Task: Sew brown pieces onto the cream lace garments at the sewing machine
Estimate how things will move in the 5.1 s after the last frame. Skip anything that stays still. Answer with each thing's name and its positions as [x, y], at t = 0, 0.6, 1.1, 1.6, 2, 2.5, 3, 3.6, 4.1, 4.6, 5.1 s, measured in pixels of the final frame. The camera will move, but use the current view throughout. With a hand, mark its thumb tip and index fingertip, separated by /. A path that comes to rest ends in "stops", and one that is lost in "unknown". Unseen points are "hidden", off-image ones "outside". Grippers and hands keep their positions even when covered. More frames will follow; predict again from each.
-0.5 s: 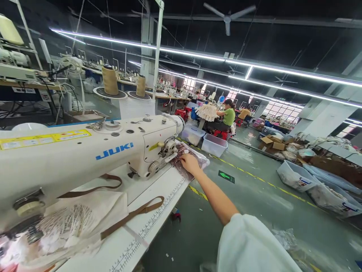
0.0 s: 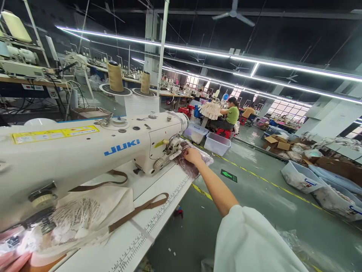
small brown ribbon bow: hidden [89, 257] outside outside outside outside outside outside outside hidden hidden
right hand: [182, 155]/[185, 155] [107, 247]/[103, 253] outside [15, 258]/[23, 267] [7, 271]/[22, 270] outside [7, 263]/[20, 269] [8, 259]/[26, 265] [22, 244]/[36, 250] [36, 238]/[28, 246] [20, 265]/[18, 252]

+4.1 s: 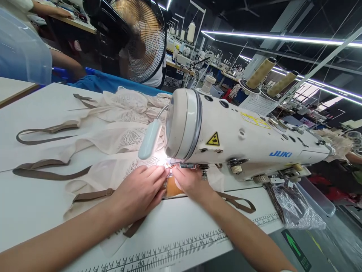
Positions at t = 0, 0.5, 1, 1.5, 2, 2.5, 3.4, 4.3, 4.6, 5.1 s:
left hand: [164, 186]/[169, 177] [165, 186]/[169, 176] [165, 185]/[168, 177] [166, 186]/[168, 178] [166, 184]/[171, 175] [164, 180]/[173, 174] stops
right hand: [178, 168]/[179, 176] [179, 168]/[176, 170] [176, 179]/[175, 171] [175, 179]/[176, 171] [176, 178]/[178, 170] [176, 178]/[177, 171] [180, 176]/[180, 174] stops

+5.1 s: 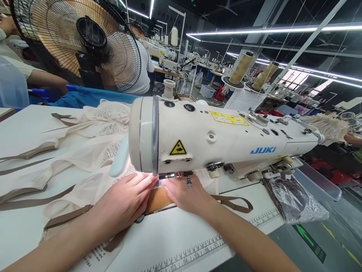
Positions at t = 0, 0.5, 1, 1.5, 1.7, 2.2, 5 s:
cream lace bra with brown straps: [122, 177] [121, 176] [122, 176] [122, 178] [121, 178] [122, 179] [103, 157]
left hand: [149, 191]/[158, 184] [148, 191]/[159, 184] [148, 192]/[160, 184] [147, 193]/[160, 184] [147, 194]/[159, 185] [148, 194]/[159, 185] [148, 209]/[155, 190]

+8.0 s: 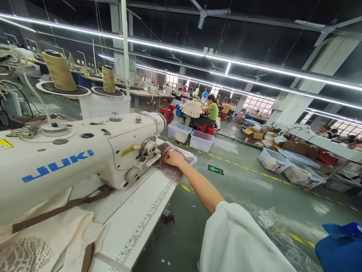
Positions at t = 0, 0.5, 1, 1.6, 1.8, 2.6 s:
small brown ribbon bow: hidden hidden [162, 156] hidden hidden outside
right hand: [162, 160]/[166, 160] [165, 159]/[166, 159] [166, 156]/[167, 159] outside outside outside

